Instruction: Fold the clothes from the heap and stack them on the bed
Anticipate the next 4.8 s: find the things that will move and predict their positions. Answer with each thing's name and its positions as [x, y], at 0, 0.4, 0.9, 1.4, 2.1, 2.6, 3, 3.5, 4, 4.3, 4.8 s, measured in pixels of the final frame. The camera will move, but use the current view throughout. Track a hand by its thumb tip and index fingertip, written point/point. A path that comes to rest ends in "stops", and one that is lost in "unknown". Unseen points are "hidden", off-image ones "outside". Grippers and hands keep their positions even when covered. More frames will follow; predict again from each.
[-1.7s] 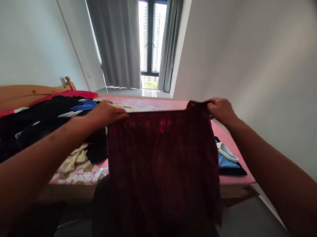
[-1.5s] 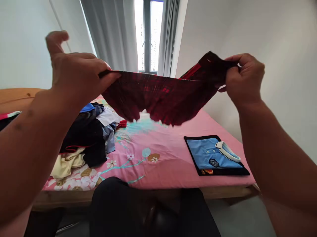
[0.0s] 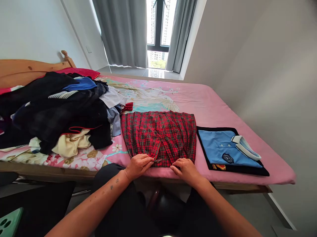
red plaid pleated skirt: [159, 137] [160, 136] [159, 136] [159, 136] [160, 136] [162, 137] [165, 137] [167, 138] [166, 140] stops
left hand: [152, 163]/[154, 161] [158, 167]/[162, 163] [158, 155]/[161, 154] [160, 139]/[163, 137] [159, 141]/[164, 137] [167, 171]/[171, 168] [169, 163]/[170, 162] [171, 170]/[175, 167] [174, 176]/[176, 169] [173, 173]/[174, 166] [171, 169]/[172, 168]
right hand: [172, 165]/[172, 166] [165, 147]/[162, 144] [163, 140]/[164, 139] [164, 139]/[164, 139] [171, 160]/[172, 162] [182, 173]/[176, 165] [179, 169]/[177, 166] [182, 164]/[180, 164] [179, 166]/[178, 168] [180, 166]/[179, 167] [177, 168]/[176, 168]

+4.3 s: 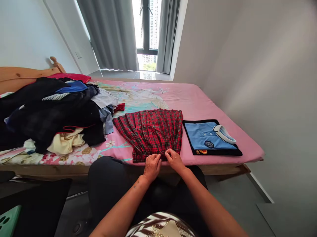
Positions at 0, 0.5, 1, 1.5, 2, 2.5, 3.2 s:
left hand: [160, 160]/[161, 155] [160, 158]/[160, 157] [159, 157]/[160, 155] [159, 157]/[158, 159] [159, 157]/[158, 155] [159, 158]/[162, 152] [145, 159]/[145, 152]
right hand: [166, 153]/[166, 155] [163, 156]/[163, 156] [164, 155]/[163, 156] [165, 155]/[161, 156] [163, 158]/[162, 158] [163, 157]/[163, 158] [177, 163]/[178, 156]

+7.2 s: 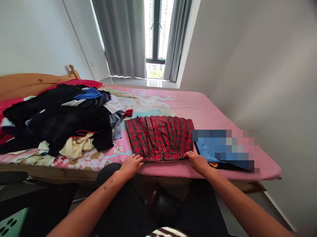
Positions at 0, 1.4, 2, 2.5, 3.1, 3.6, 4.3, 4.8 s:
red plaid pleated skirt: [160, 138] [161, 140] [159, 140] [149, 139] [147, 140] [147, 136] [199, 127] [208, 100]
left hand: [143, 161]/[144, 158] [164, 170]/[169, 158] [168, 175]/[165, 160] unknown

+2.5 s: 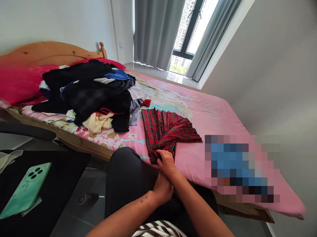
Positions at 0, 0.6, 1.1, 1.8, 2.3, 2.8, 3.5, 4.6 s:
red plaid pleated skirt: [165, 133] [164, 133] [165, 129] [246, 136] [266, 108] [197, 112] [189, 154] [183, 154]
right hand: [159, 159]/[156, 152] [158, 160]/[154, 154] [158, 154]/[158, 146] outside outside [264, 106]/[253, 109] [226, 156]/[222, 157] [182, 143]/[184, 135]

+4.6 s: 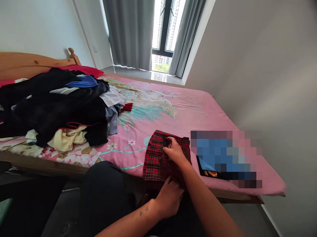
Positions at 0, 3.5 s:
red plaid pleated skirt: [164, 160] [223, 97]
left hand: [181, 197]/[188, 191] [155, 147]/[154, 140]
right hand: [163, 148]/[165, 138] [223, 101]/[223, 96]

